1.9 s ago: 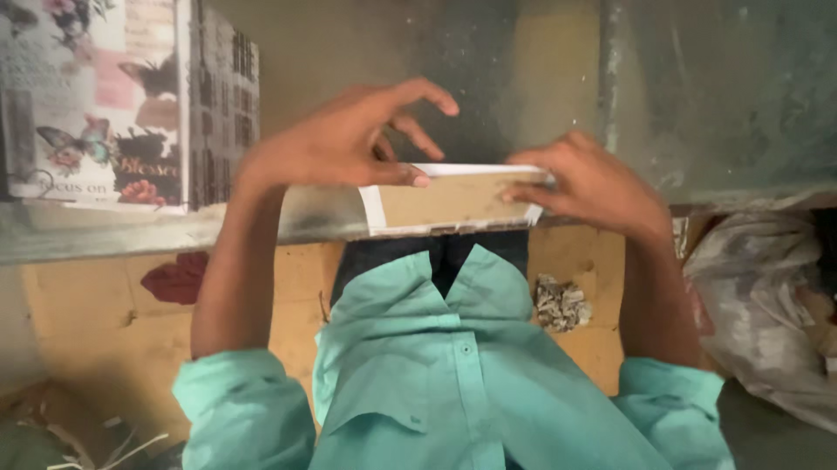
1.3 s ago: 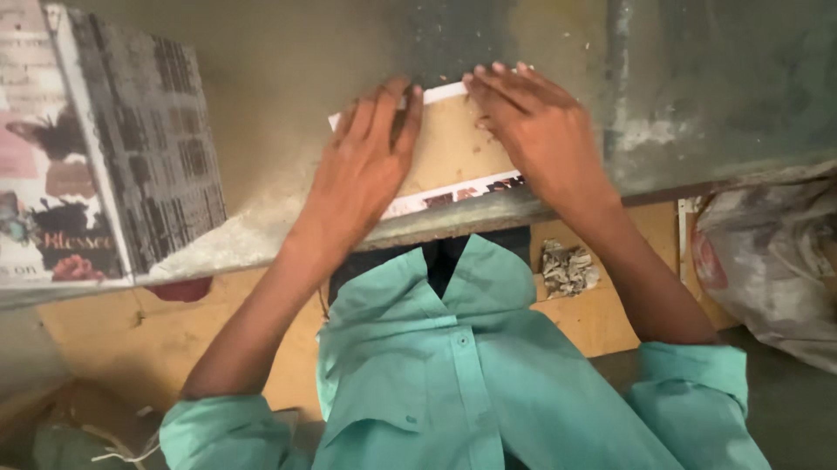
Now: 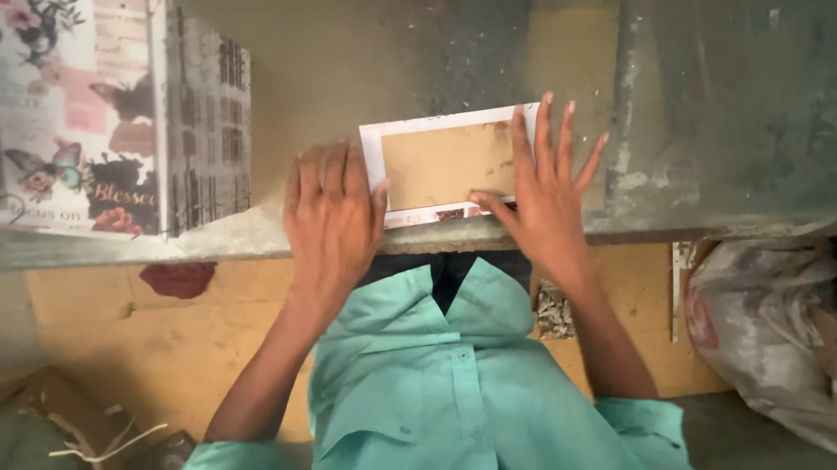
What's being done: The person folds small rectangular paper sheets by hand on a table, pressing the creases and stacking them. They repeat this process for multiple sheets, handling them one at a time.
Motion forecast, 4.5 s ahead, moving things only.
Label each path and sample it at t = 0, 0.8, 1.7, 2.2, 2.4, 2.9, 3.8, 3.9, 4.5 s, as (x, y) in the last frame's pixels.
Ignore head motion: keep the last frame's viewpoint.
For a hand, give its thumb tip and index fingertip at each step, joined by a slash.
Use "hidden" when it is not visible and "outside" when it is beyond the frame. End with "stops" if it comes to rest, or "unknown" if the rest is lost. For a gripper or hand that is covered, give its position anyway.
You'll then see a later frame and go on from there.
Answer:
cardboard panel wrapped in butterfly-print paper: (450, 164) (471, 133) (454, 158) (467, 184) (480, 194) (469, 193) (460, 198) (457, 191) (439, 191)
left hand: (383, 188)/(353, 143) (409, 155)/(383, 176) (433, 229)/(438, 228) (436, 244)/(440, 242) (438, 238)/(456, 199) (425, 151)/(434, 136) (425, 131)/(442, 132) (425, 120)/(443, 125) (396, 120)/(414, 101)
right hand: (469, 191)/(523, 108) (522, 200)/(555, 166) (643, 203)/(649, 171) (602, 181)/(611, 133) (566, 142)/(547, 128) (535, 119)/(521, 128) (514, 129)/(514, 123) (513, 123)/(512, 114) (491, 131)/(487, 110)

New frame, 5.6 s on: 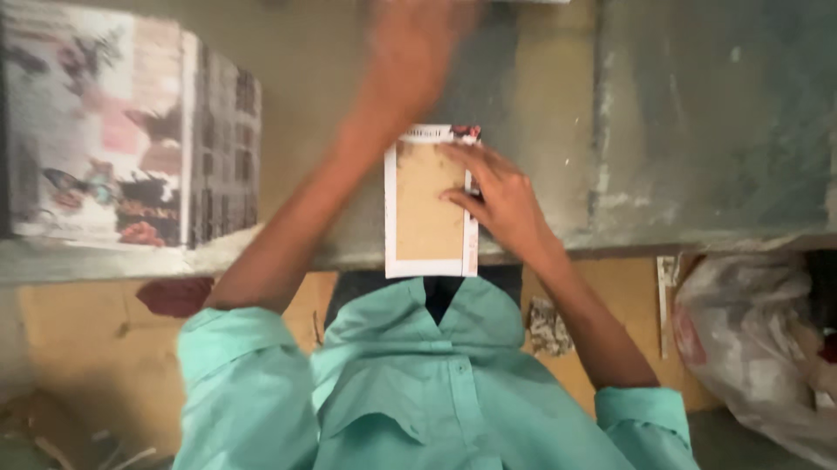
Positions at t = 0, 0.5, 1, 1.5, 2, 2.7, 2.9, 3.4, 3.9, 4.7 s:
cardboard panel wrapped in butterfly-print paper: (432, 201) (425, 208) (429, 203) (501, 147) (460, 201) (444, 209) (441, 214) (440, 215) (436, 205) (441, 216)
left hand: (443, 38)/(446, 12) (488, 45)/(497, 0) (487, 109)/(467, 63) (429, 205)/(444, 166) (414, 137)/(429, 163) (421, 154)/(429, 141) (412, 182)/(427, 129) (422, 191)/(443, 172) (458, 81)/(472, 59) (541, 132)/(566, 102)
right hand: (443, 199)/(450, 148) (437, 193)/(546, 107) (429, 244)/(492, 144) (548, 147)/(556, 107) (523, 139)/(500, 151) (481, 166)/(482, 141) (475, 169)/(474, 155) (451, 214)/(445, 161) (446, 198)/(450, 169) (447, 199)/(554, 136)

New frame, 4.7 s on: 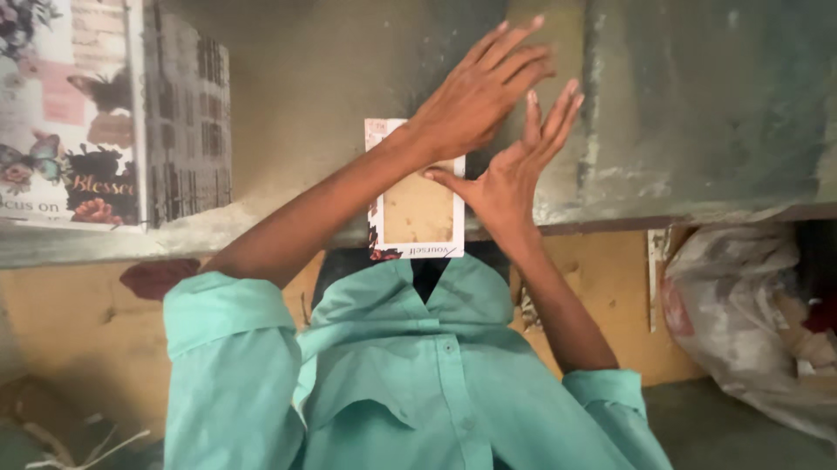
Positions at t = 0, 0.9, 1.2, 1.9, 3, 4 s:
cardboard panel wrapped in butterfly-print paper: (417, 191) (18, 78) stops
cardboard panel wrapped in butterfly-print paper: outside outside outside outside (438, 198) (427, 141)
left hand: (524, 95)/(551, 61) outside (105, 187)/outside outside (445, 150)/(441, 141) (390, 132)/(422, 76)
right hand: (425, 172)/(538, 100) (464, 171)/(488, 134) (490, 168)/(479, 183) (503, 169)/(528, 146) (557, 155)/(472, 150) (488, 102)/(487, 79)

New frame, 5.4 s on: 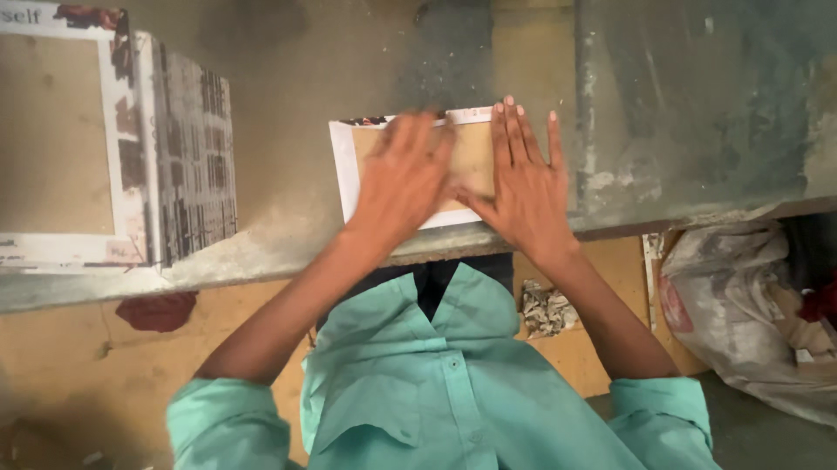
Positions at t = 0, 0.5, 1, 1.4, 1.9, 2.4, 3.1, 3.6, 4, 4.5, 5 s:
cardboard panel wrapped in butterfly-print paper: (438, 167) (424, 169) (431, 153) (444, 187) (439, 175) (438, 154) (432, 154) (401, 138) (399, 140) (435, 165) (452, 183)
left hand: (451, 172)/(439, 126) (366, 171)/(336, 115) (368, 149)/(361, 157) (375, 194)/(381, 125) (402, 155)/(431, 125) (396, 156)/(417, 120) (455, 164)/(452, 100) (396, 183)/(361, 108) (351, 173)/(304, 110) (401, 176)/(413, 162) (396, 112)/(418, 142)
right hand: (451, 191)/(507, 108) (425, 203)/(460, 136) (433, 196)/(536, 140) (494, 218)/(492, 202) (483, 166)/(487, 130) (468, 147)/(464, 121) (438, 187)/(501, 97) (408, 198)/(452, 106) (406, 197)/(416, 135) (471, 161)/(517, 108) (505, 100)/(489, 120)

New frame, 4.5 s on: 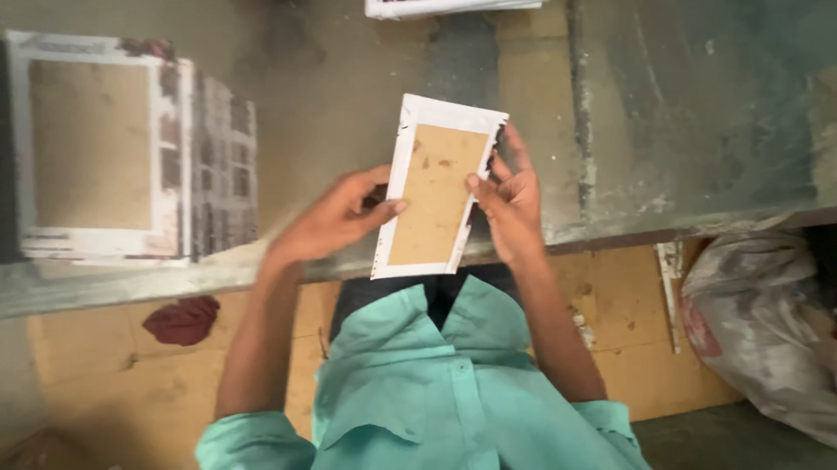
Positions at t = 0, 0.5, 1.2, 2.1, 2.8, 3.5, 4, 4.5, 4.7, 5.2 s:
cardboard panel wrapped in butterfly-print paper: (435, 189) (457, 196) (432, 196) (407, 209) (412, 210) (414, 213) (432, 192) (508, 139) (496, 199) (469, 210)
left hand: (402, 200)/(414, 187) (398, 142)/(420, 168) (413, 148)/(422, 153) (399, 193)/(399, 123) (382, 111)/(388, 93) (442, 72)/(432, 70) (468, 53)/(446, 51) (413, 176)/(419, 163) (437, 194)/(437, 195) (422, 154)/(443, 168)
right hand: (469, 185)/(513, 134) (500, 127)/(486, 145) (470, 135)/(471, 128) (449, 165)/(448, 150) (429, 209)/(421, 151) (421, 209)/(501, 122) (425, 228)/(502, 137) (524, 195)/(562, 153) (502, 184)/(508, 158) (521, 150)/(493, 155)

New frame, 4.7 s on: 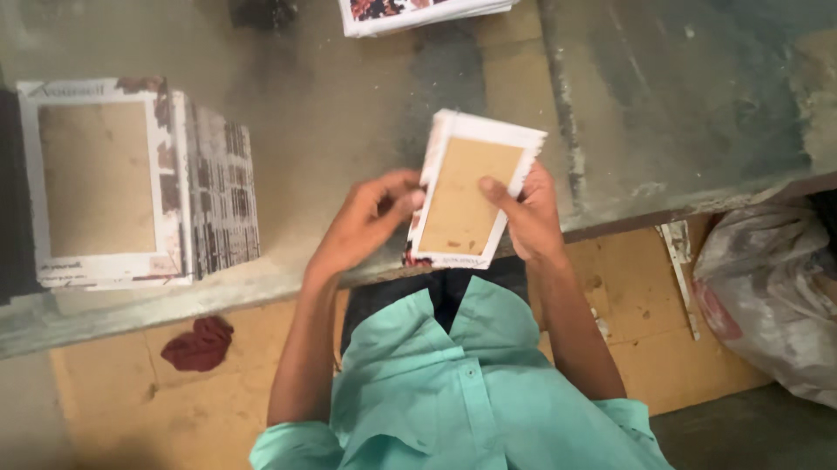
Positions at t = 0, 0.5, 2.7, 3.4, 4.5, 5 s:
cardboard panel wrapped in butterfly-print paper: (471, 192) (448, 207) (416, 185) (424, 195) (74, 179) (74, 179)
left hand: (421, 193)/(423, 194) (404, 156)/(428, 168) unknown
right hand: (486, 179)/(491, 153) (502, 143)/(477, 151) (432, 196)/(430, 154) (434, 194)/(527, 120) (476, 177)/(516, 140) (497, 167)/(520, 143)

